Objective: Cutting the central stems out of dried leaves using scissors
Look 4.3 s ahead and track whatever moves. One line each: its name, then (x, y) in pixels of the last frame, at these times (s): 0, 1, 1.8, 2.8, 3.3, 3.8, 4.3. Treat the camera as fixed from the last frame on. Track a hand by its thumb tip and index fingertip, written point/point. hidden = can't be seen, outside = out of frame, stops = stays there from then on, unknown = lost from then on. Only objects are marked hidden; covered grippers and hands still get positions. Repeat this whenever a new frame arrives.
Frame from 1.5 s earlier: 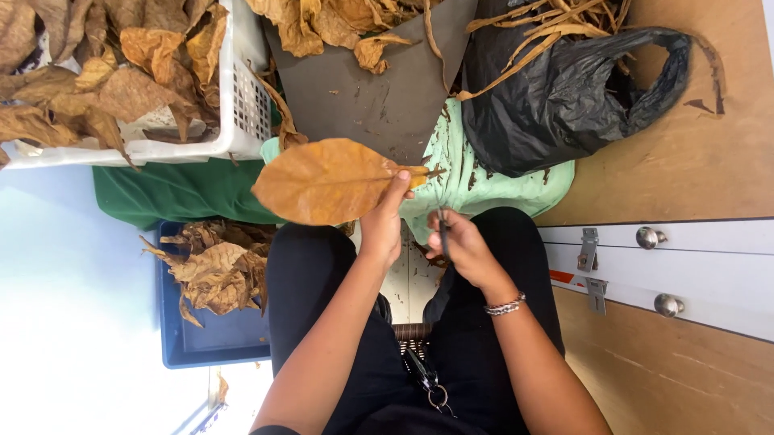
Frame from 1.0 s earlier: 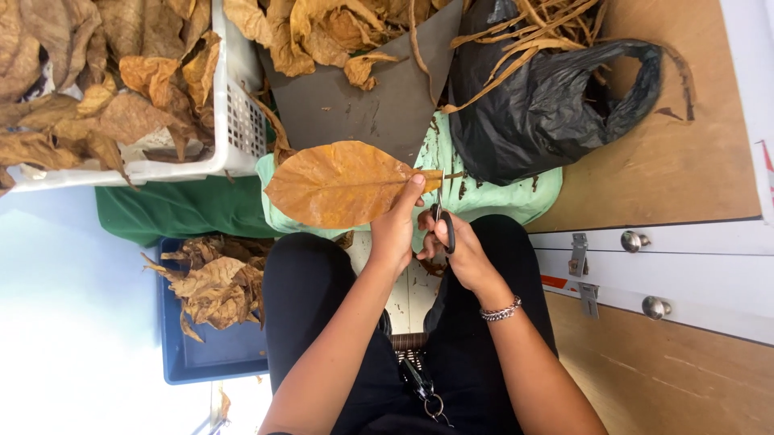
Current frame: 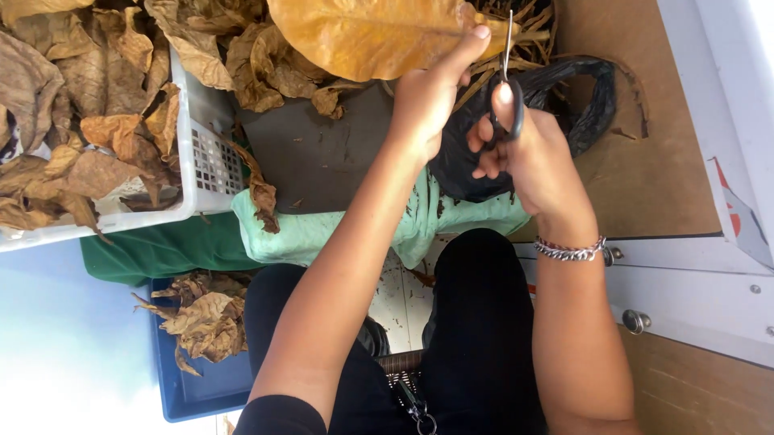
dried orange-brown leaf: (375, 27) (382, 13) (330, 182) (319, 84) (310, 87) (320, 86) (319, 90)
black-handled scissors: (505, 80) (519, 59) (392, 220) (362, 195) stops
left hand: (483, 40)/(459, 90) (485, 36)/(465, 49) (383, 238)/(378, 213) (344, 157)/(348, 162) stops
right hand: (498, 85)/(485, 142) (504, 63)/(497, 115) (375, 233)/(381, 241) (355, 206)/(364, 216) (355, 209)/(370, 232) stops

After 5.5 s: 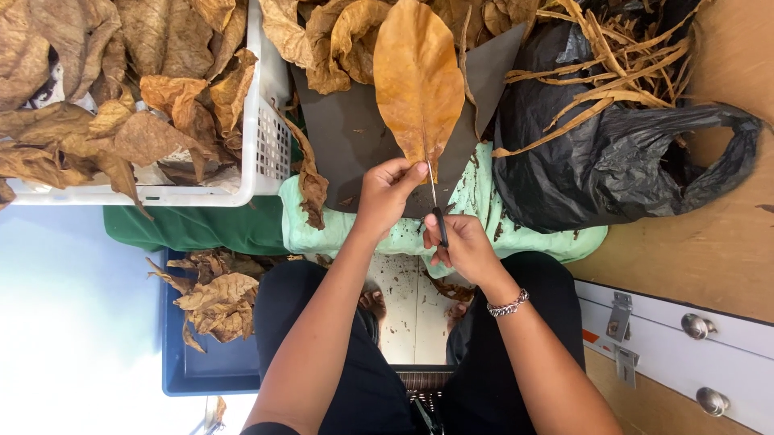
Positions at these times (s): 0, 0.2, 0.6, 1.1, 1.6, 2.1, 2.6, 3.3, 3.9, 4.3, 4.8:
dried orange-brown leaf: (418, 80) (424, 82) (427, 88) (432, 95) (444, 104) (429, 118) (431, 119) (429, 125) (437, 139) (439, 143) (441, 157)
black-handled scissors: (437, 208) (438, 206) (439, 202) (443, 199) (449, 194) (447, 198) (448, 195) (446, 196) (451, 197) stops
left hand: (425, 168)/(423, 178) (427, 169)/(425, 177) (433, 172)/(428, 178) (434, 178)/(428, 190) (439, 190)/(435, 194) (438, 177)/(428, 193) (448, 184)/(427, 207) (439, 182)/(428, 206) (450, 191)/(425, 224) (453, 182)/(417, 216) (442, 199)/(452, 191)
right hand: (424, 216)/(437, 247) (428, 214)/(439, 245) (429, 210)/(439, 240) (432, 207)/(444, 237) (438, 202)/(446, 234) (436, 205)/(446, 233) (438, 209)/(451, 235) (437, 209)/(451, 236) (438, 210)/(450, 234) (439, 208)/(453, 236) (441, 211)/(448, 231)

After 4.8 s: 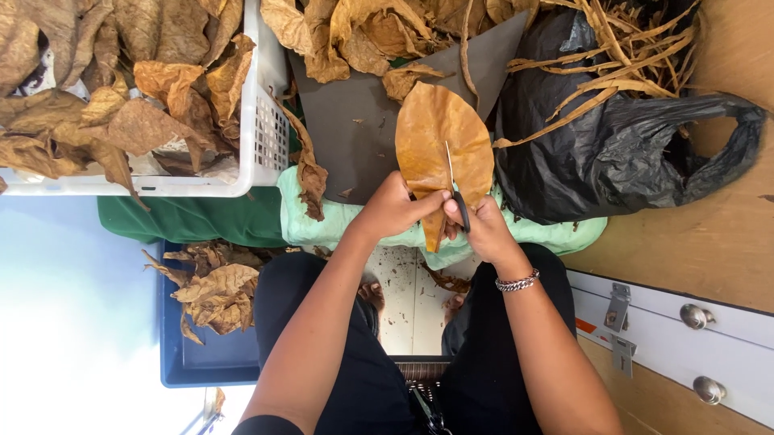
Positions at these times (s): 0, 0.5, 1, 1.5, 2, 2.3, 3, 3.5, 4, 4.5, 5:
dried orange-brown leaf: (443, 147) (441, 144) (439, 154) (436, 156) (440, 156) (437, 155) (438, 160) (440, 169) (439, 169) (438, 180) (440, 185)
left hand: (443, 190)/(454, 182) (444, 179)/(433, 198) (448, 178)/(442, 184) (440, 182)/(434, 181) (438, 184)/(430, 194) (431, 173)/(425, 192) (437, 182)/(430, 199) (445, 190)/(444, 199) (437, 177)/(426, 193) (445, 185)/(433, 201) (437, 171)/(426, 185)

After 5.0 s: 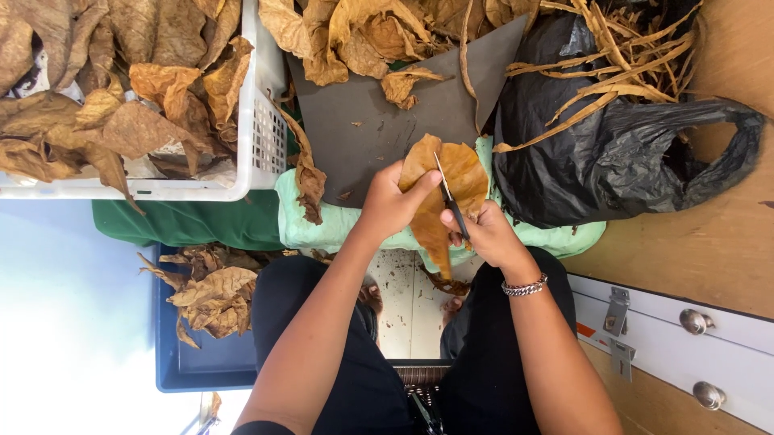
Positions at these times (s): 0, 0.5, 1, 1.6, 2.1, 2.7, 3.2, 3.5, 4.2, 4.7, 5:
dried orange-brown leaf: (440, 188) (429, 199) (427, 204) (431, 206) (429, 205) (428, 208) (422, 209) (418, 211) (420, 205) (422, 211) (422, 211)
left hand: (438, 175)/(426, 189) (438, 180)/(421, 201) (438, 184)/(422, 201) (434, 175)/(425, 189) (435, 173)/(437, 183) (435, 170)/(439, 169) (428, 166)/(430, 169) (426, 165)/(428, 167) (420, 157)/(423, 158) (432, 166)/(435, 168) (431, 165)/(434, 167)

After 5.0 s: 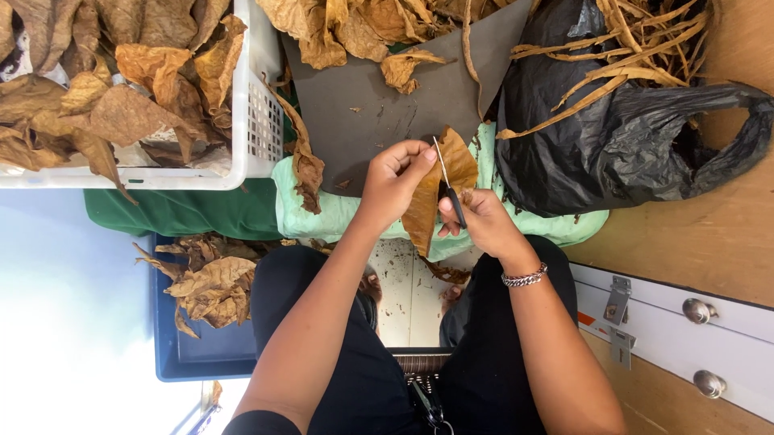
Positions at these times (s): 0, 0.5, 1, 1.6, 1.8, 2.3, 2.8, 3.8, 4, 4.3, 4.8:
dried orange-brown leaf: (423, 201) (424, 197) (397, 167) (456, 100) (482, 94) (429, 83) (394, 67) (406, 68) stops
black-handled scissors: (447, 186) (450, 180) (474, 187) (497, 184) (509, 178) (485, 179) (442, 203) stops
left hand: (432, 153)/(435, 155) (433, 153)/(435, 153) (372, 118)/(374, 115) (454, 176)/(444, 160) (458, 191)/(456, 187) (441, 168)/(438, 163) (426, 154)/(424, 152) (429, 157)/(425, 154) (429, 159)/(429, 158) stops
right hand: (437, 202)/(444, 224) (437, 195)/(441, 220) (442, 212)/(448, 190) (456, 180)/(492, 172) (470, 171)/(506, 167) (443, 191)/(471, 181) (420, 221)/(431, 220) (421, 216)/(430, 240) (424, 213)/(433, 239) stops

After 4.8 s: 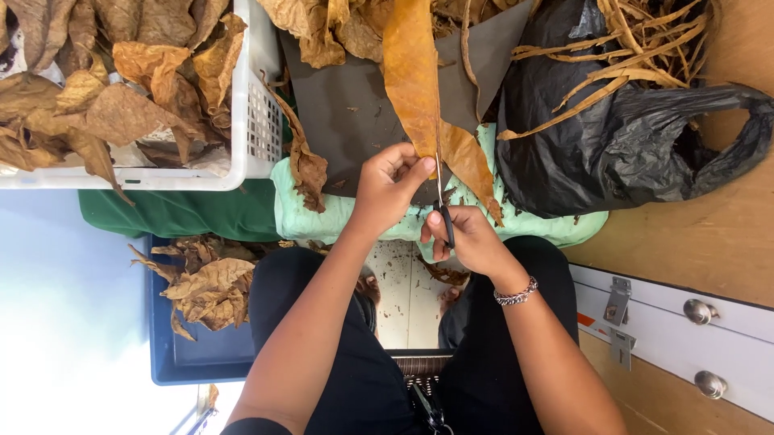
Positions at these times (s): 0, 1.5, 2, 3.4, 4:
dried orange-brown leaf: (411, 73) (407, 82) (411, 86) (407, 97) (408, 98)
left hand: (431, 161)/(429, 162) (432, 166)/(422, 186) (435, 168)/(424, 189) (442, 178)/(418, 200) (435, 159)/(427, 179)

